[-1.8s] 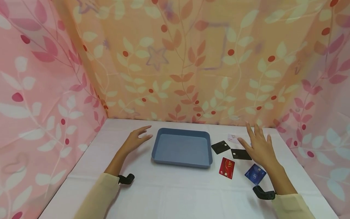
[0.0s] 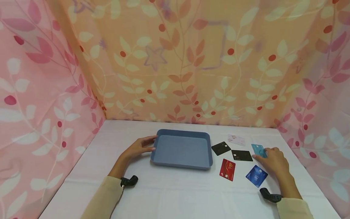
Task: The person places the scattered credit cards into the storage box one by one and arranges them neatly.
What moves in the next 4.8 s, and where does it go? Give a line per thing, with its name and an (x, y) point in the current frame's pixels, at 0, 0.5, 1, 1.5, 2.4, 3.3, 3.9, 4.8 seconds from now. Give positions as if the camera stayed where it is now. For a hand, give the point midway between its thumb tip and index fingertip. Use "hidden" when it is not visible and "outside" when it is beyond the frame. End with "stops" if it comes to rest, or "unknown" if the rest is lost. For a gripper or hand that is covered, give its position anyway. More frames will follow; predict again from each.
light blue card: (259, 151) (260, 151) (261, 151) (261, 151) (264, 146) (245, 141) (229, 141) (208, 140)
right hand: (262, 155) (265, 157) (268, 158) (269, 156) (273, 146) (253, 140) (236, 139) (214, 137)

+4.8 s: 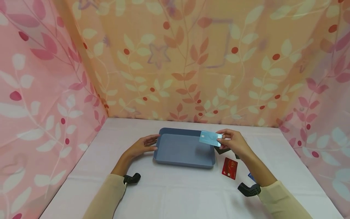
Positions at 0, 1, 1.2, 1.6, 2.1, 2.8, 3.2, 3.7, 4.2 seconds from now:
light blue card: (211, 139) (189, 139) (186, 139) (179, 141) (174, 140) (169, 139) stops
right hand: (217, 136) (193, 136) (190, 136) (184, 138) (178, 138) (173, 138) stops

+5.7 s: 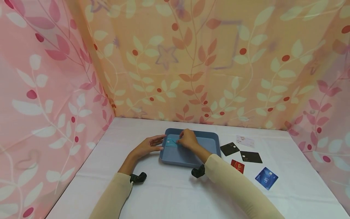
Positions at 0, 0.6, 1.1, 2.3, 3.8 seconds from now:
right hand: (178, 140) (177, 141) (184, 144) (232, 152) (266, 173)

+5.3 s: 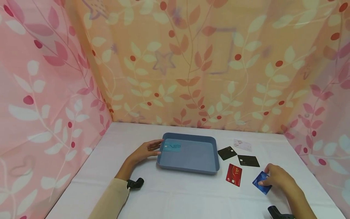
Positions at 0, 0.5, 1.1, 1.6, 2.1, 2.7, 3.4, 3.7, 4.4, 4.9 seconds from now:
dark blue card: (263, 182) (263, 182) (265, 183) (268, 182) (271, 177) (264, 166) (248, 160) (243, 159) (229, 154) (219, 149)
right hand: (263, 181) (263, 183) (267, 180) (273, 176) (278, 173) (274, 163) (257, 158) (251, 157) (238, 151) (228, 146)

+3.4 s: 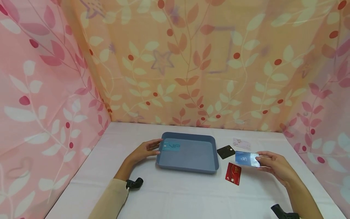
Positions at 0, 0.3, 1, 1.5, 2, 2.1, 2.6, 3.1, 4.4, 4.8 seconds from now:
dark blue card: (248, 159) (242, 158) (228, 153) (219, 149) (208, 147) (207, 146) (199, 147) (195, 147) (189, 146) (188, 147)
right hand: (256, 157) (251, 156) (238, 150) (227, 145) (217, 143) (214, 142) (205, 143) (199, 143) (195, 145) (194, 145)

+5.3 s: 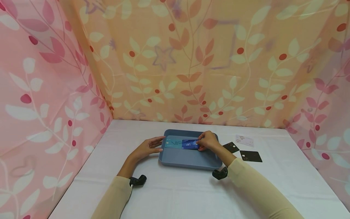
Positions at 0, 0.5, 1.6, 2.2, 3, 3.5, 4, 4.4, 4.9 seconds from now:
right hand: (197, 143) (197, 143) (198, 140) (202, 139) (219, 142) (234, 143) (245, 146) (254, 148) (258, 153)

